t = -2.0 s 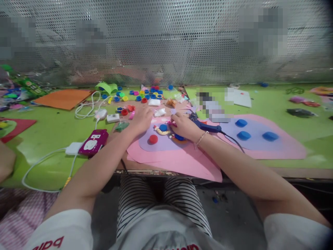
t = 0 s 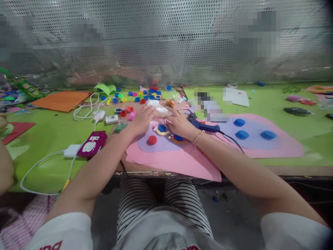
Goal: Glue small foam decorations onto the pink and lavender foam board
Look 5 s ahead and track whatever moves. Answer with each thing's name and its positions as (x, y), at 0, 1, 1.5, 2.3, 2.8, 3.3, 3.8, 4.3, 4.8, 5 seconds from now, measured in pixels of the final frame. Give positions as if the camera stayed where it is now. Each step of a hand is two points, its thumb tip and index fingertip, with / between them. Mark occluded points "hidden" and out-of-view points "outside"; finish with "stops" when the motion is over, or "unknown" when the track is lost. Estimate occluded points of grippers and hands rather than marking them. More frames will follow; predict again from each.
white clay in clear plastic bag: (161, 110) (157, 112) (157, 114) (157, 120) (157, 124) (158, 126) stops
left hand: (148, 120)/(157, 112) (158, 119)/(155, 109) (157, 120)/(155, 107) (154, 125)/(155, 120) (154, 125)/(157, 120) (152, 126)/(156, 121) (153, 126)/(156, 123) (155, 127)/(158, 123) stops
right hand: (168, 122)/(163, 120) (165, 123)/(159, 119) (165, 123)/(159, 121) (169, 119)/(162, 119) (164, 121)/(161, 125) (163, 126)/(161, 124) (164, 128)/(163, 128) stops

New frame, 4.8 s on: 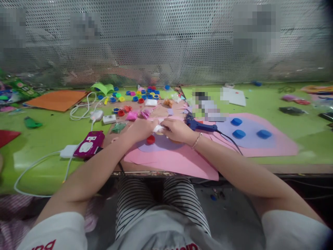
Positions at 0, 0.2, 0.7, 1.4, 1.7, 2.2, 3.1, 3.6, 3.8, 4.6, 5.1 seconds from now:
white clay in clear plastic bag: (158, 128) (157, 127) (154, 121) (153, 121) (153, 121) (157, 121) (166, 111) stops
pink clay in clear plastic bag: (132, 116) (132, 116) (132, 116) (132, 116) (132, 116) (132, 116) (145, 114) (153, 113) (154, 113) (156, 122) (156, 121)
left hand: (153, 128)/(154, 125) (154, 128)/(156, 125) (152, 125)/(153, 121) (157, 124)/(153, 121) (156, 124)/(153, 121) (160, 127)/(158, 118) (136, 117)/(133, 111) (153, 120)/(154, 108) (152, 119)/(154, 110) (151, 123)/(149, 125) (151, 121)/(148, 124)
right hand: (161, 130)/(162, 130) (161, 129)/(161, 129) (168, 114)/(171, 120) (164, 128)/(158, 126) (162, 124)/(158, 123) (161, 125)/(160, 120) (174, 108)/(175, 105) (168, 116)/(163, 114) (169, 115)/(162, 111) (160, 123)/(165, 125) (160, 124)/(167, 125)

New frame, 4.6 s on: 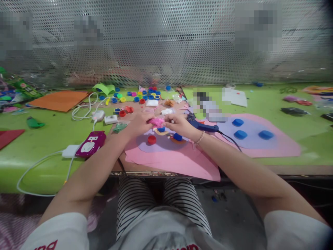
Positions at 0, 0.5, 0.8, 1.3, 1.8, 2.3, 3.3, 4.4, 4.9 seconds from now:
pink clay in clear plastic bag: (157, 122) (157, 122) (158, 122) (159, 125) (159, 124) (158, 120) (160, 124) (160, 120) (136, 110)
left hand: (153, 123)/(151, 125) (152, 122)/(149, 124) (152, 122)/(151, 125) (153, 126)/(151, 128) (154, 124)/(151, 126) (151, 122)/(150, 123) (162, 125)/(165, 120) (158, 119)/(157, 120) (139, 113)/(139, 109)
right hand: (161, 123)/(166, 126) (161, 124)/(169, 126) (162, 124)/(162, 121) (162, 127)/(166, 128) (163, 125)/(168, 127) (166, 119)/(167, 119) (165, 123)/(165, 125) (165, 116)/(169, 118) (179, 102)/(181, 109)

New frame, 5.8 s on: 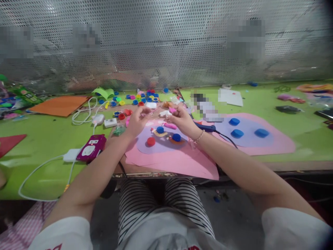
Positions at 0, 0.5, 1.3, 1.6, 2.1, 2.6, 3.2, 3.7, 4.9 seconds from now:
brown clay in clear plastic bag: (166, 106) (166, 106) hidden hidden (158, 112) (159, 125) (158, 128) (159, 131) (161, 130)
small white and pink clay lump: (171, 112) (162, 126) hidden hidden hidden hidden hidden hidden hidden
left hand: (150, 115)/(151, 112) (143, 111)/(143, 109) unknown
right hand: (166, 116)/(170, 111) (159, 131)/(160, 128) (167, 115)/(165, 121) (171, 121)/(163, 118) (174, 111)/(171, 118) (166, 125)/(159, 121) (166, 129)/(158, 121) (166, 129)/(163, 129) (167, 122)/(166, 126)

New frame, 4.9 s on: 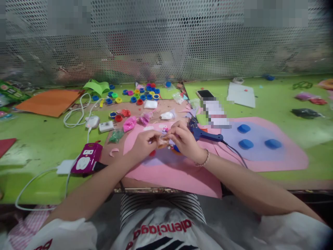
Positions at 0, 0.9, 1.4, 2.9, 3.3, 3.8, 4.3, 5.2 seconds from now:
white clay in clear plastic bag: (167, 116) (167, 116) (167, 116) (167, 115) (160, 117) (157, 132) (161, 136) (146, 116)
brown clay in clear plastic bag: (162, 142) (153, 123) (157, 114) stops
small white and pink clay lump: hidden (171, 127) (174, 131) hidden hidden hidden hidden (185, 124)
left hand: (161, 140)/(163, 138) (149, 125)/(144, 114) (160, 135)/(164, 127) (155, 128)/(156, 130) (155, 128)/(153, 116) (159, 135)/(161, 134) (159, 138)/(157, 143) (145, 119)/(144, 121)
right hand: (168, 134)/(167, 137) (168, 131)/(167, 121) (166, 136)/(172, 136) (171, 114)/(176, 116) (167, 117)/(170, 118) (168, 129)/(162, 129) (167, 137)/(161, 136) (186, 110)/(187, 121)

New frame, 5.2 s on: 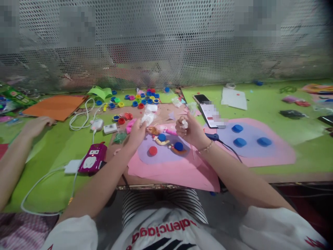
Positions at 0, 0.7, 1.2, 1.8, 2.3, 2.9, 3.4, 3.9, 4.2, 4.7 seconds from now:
white clay in clear plastic bag: (148, 118) (158, 126) (152, 110) (149, 109) stops
small white and pink clay lump: (184, 124) (180, 127) (181, 120) (175, 122) (170, 122) (163, 129) (163, 130) (164, 126) (166, 124) (165, 129)
left hand: (147, 121)/(146, 123) (148, 133)/(159, 122) (153, 117)/(155, 113) (151, 119)/(154, 116) (159, 127)/(164, 124) (166, 133)/(167, 130) (166, 131)/(165, 134) (163, 126)/(162, 128) (162, 124)/(161, 127) (169, 133)/(168, 134)
right hand: (185, 111)/(186, 122) (176, 123)/(175, 120) (180, 126)/(180, 117) (172, 122)/(171, 124) (170, 123)/(164, 119) (163, 136)/(160, 122) (163, 133)/(167, 138) (169, 124)/(174, 131) (172, 118)/(177, 127) (165, 128)/(171, 135)

